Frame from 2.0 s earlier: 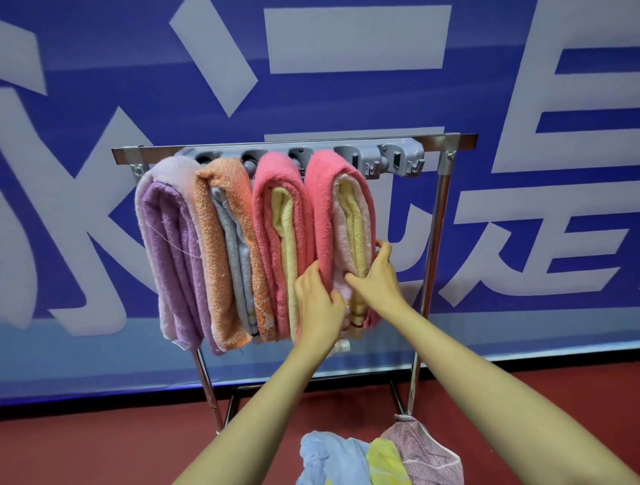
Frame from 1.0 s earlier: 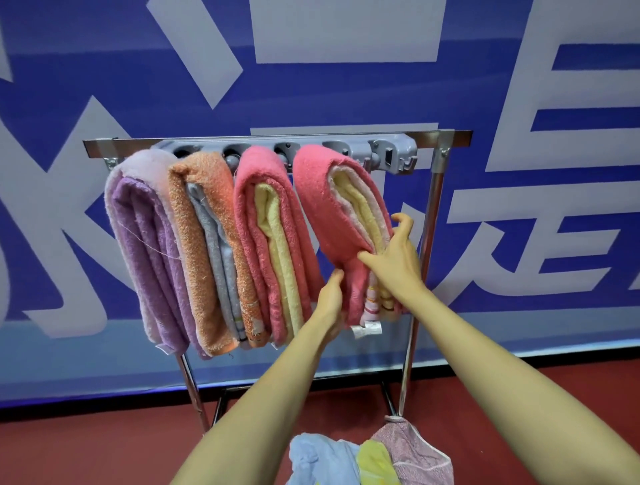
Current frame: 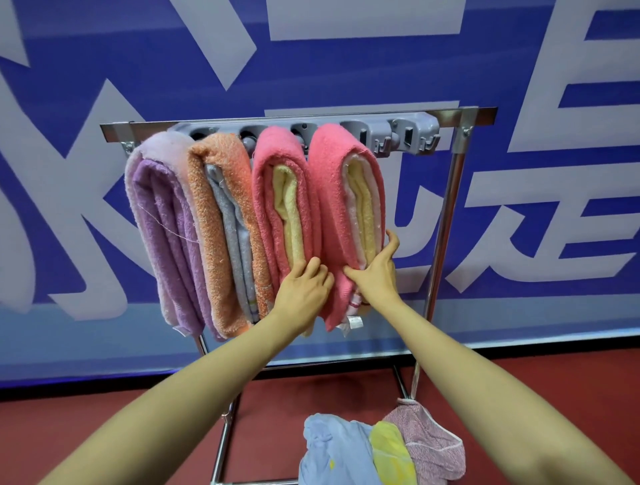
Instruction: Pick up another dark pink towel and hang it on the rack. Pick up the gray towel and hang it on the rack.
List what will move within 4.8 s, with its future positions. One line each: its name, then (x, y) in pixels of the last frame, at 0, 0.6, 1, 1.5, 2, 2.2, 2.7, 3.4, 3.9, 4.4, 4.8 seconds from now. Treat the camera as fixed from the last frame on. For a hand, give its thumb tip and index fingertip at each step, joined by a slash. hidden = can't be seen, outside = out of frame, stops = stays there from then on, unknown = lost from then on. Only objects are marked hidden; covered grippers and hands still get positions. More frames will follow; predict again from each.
dark pink towel: (335, 215) (341, 213) (331, 218) (334, 218) (372, 296) stops
light blue-gray towel: (345, 452) (345, 452) (345, 452) (345, 452) (345, 452) (345, 452) (358, 433) (353, 420) (319, 435) (299, 387) (302, 386)
left hand: (315, 299)/(314, 290) (308, 290)/(298, 297) (310, 311)/(307, 301) (303, 345)/(311, 334) (339, 433)/(349, 405) (335, 465)/(338, 439) outside/(340, 481) (339, 466)/(340, 446) (319, 430)/(318, 424) (308, 394)/(309, 392) (295, 386)/(294, 385)
right hand: (338, 268)/(380, 230) (364, 258)/(402, 221) (326, 275)/(374, 239) (350, 317)/(383, 276) (397, 435)/(397, 399) (389, 460)/(391, 439) outside/(380, 484) (353, 443)/(352, 444) (349, 412)/(346, 414) (325, 425)/(324, 420) (323, 424)/(327, 418)

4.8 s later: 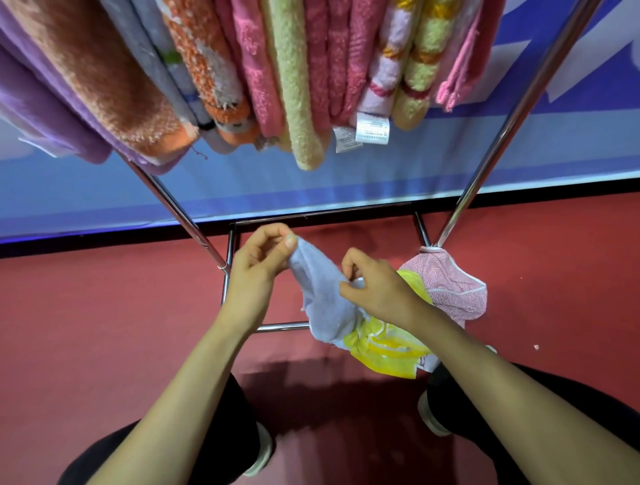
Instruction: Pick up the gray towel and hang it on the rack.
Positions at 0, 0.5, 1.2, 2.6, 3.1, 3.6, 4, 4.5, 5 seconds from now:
light blue-gray towel: (325, 293) (329, 297) (329, 285) (316, 267) (339, 299) (320, 260) (329, 269) (334, 288) (338, 284)
left hand: (298, 241)/(295, 239) (274, 266)/(283, 258) (283, 256)/(286, 263) (251, 216)/(259, 216) (342, 275)/(345, 273) (283, 233)/(288, 228) (294, 240)/(290, 245) (333, 261)/(333, 262) (324, 257)/(325, 251)
right hand: (342, 286)/(348, 280) (348, 273)/(356, 268) (369, 246)/(364, 245) (379, 259)/(381, 253) (349, 264)/(345, 264) (377, 237)/(377, 241) (378, 245)/(375, 244) (340, 262)/(345, 261) (337, 266)/(344, 261)

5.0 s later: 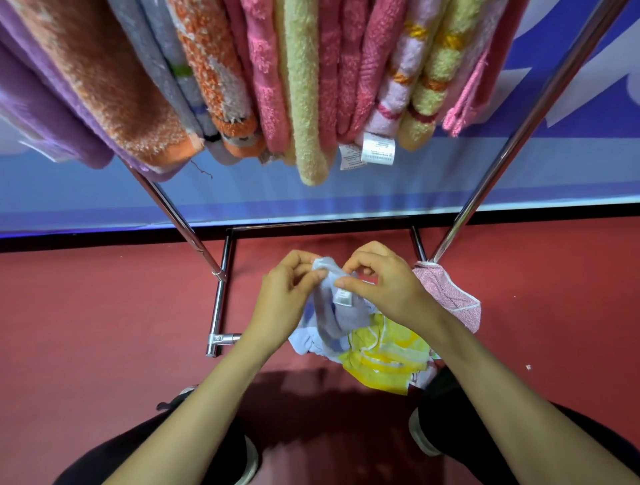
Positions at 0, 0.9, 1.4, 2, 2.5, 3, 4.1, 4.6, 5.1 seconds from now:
light blue-gray towel: (338, 305) (330, 296) (363, 332) hidden hidden hidden hidden hidden hidden
left hand: (323, 272)/(324, 266) (282, 260)/(285, 257) (206, 246)/(229, 256) unknown
right hand: (335, 281)/(342, 276) (389, 270)/(399, 262) (500, 188)/(531, 161) unknown

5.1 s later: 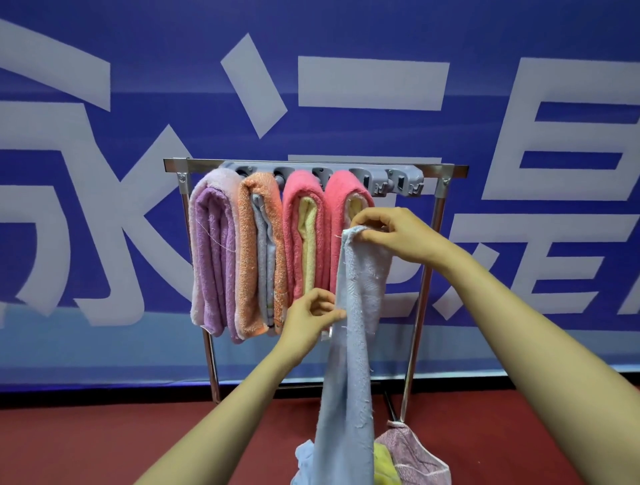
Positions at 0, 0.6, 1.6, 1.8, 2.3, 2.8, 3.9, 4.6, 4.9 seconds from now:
light blue-gray towel: (350, 350) (344, 349) (346, 367) (335, 359) (324, 355) (342, 360) (331, 355) (343, 345) (347, 350)
left hand: (345, 315)/(337, 306) (346, 333)/(336, 310) (337, 299)/(333, 266) (330, 292)/(322, 262) (321, 281)/(318, 249) (335, 280)/(314, 267) (333, 269)/(332, 240) (343, 270)/(332, 246) (344, 265)/(336, 242)
right hand: (356, 232)/(348, 231) (348, 228)/(342, 228) (365, 275)/(361, 290) (350, 278)/(357, 274) (350, 265)/(357, 251) (346, 257)/(347, 247) (348, 273)/(360, 251) (359, 259)/(357, 245) (360, 276)/(369, 251)

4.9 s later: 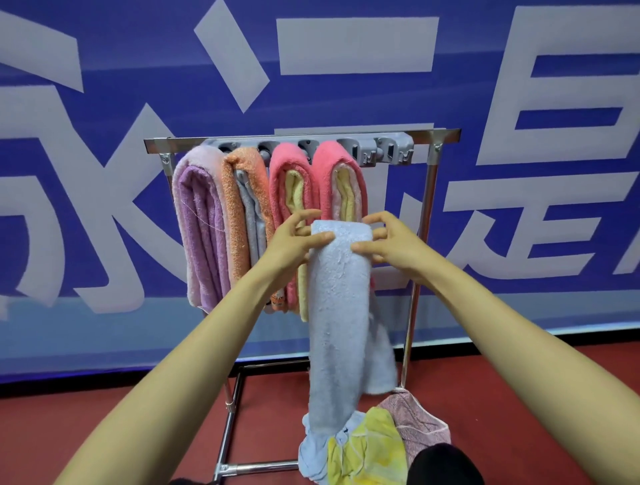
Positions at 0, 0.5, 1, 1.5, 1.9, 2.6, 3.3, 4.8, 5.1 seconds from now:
light blue-gray towel: (340, 320) (330, 323) (344, 327) (400, 284) (446, 232) (380, 211) (380, 229) (376, 214) (394, 222)
left hand: (332, 238)/(324, 215) (325, 246)/(318, 227) (339, 246)/(345, 234) (413, 205)/(417, 190) (413, 158)/(426, 152) (360, 140)/(365, 134) (359, 149)/(364, 145) (372, 289)/(375, 260) (402, 268)/(385, 246)
right hand: (349, 247)/(358, 222) (344, 253)/(364, 258) (335, 248)/(363, 260) (429, 195)/(418, 201) (442, 163)/(432, 156) (390, 146)/(383, 145) (391, 158)/(393, 155) (377, 241)/(388, 225) (413, 239)/(421, 226)

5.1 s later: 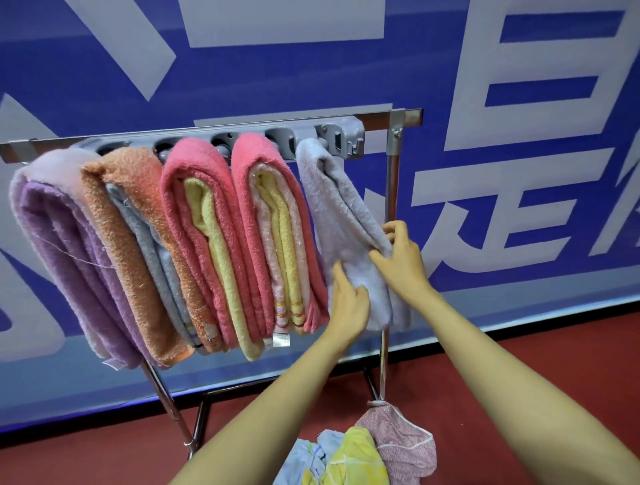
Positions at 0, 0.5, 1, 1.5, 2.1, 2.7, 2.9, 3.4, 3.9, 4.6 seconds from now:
light blue-gray towel: (350, 230) (328, 226) (334, 230) (339, 223) (337, 225) (343, 221) (331, 223) (337, 224) (326, 220) (335, 224)
left hand: (363, 288)/(342, 260) (340, 311)/(332, 285) (338, 313)/(320, 281) (341, 302)/(336, 268) (350, 305)/(338, 283) (344, 320)/(327, 288) (346, 323)/(332, 290) (338, 329)/(330, 294) (326, 329)/(323, 309) (355, 322)/(344, 301)
right hand: (374, 250)/(383, 233) (330, 276)/(346, 251) (345, 267)/(363, 254) (357, 264)/(374, 243) (350, 278)/(362, 249) (375, 259)/(379, 233) (341, 284)/(351, 254) (348, 278)/(363, 249) (316, 301)/(335, 263) (353, 305)/(365, 277)

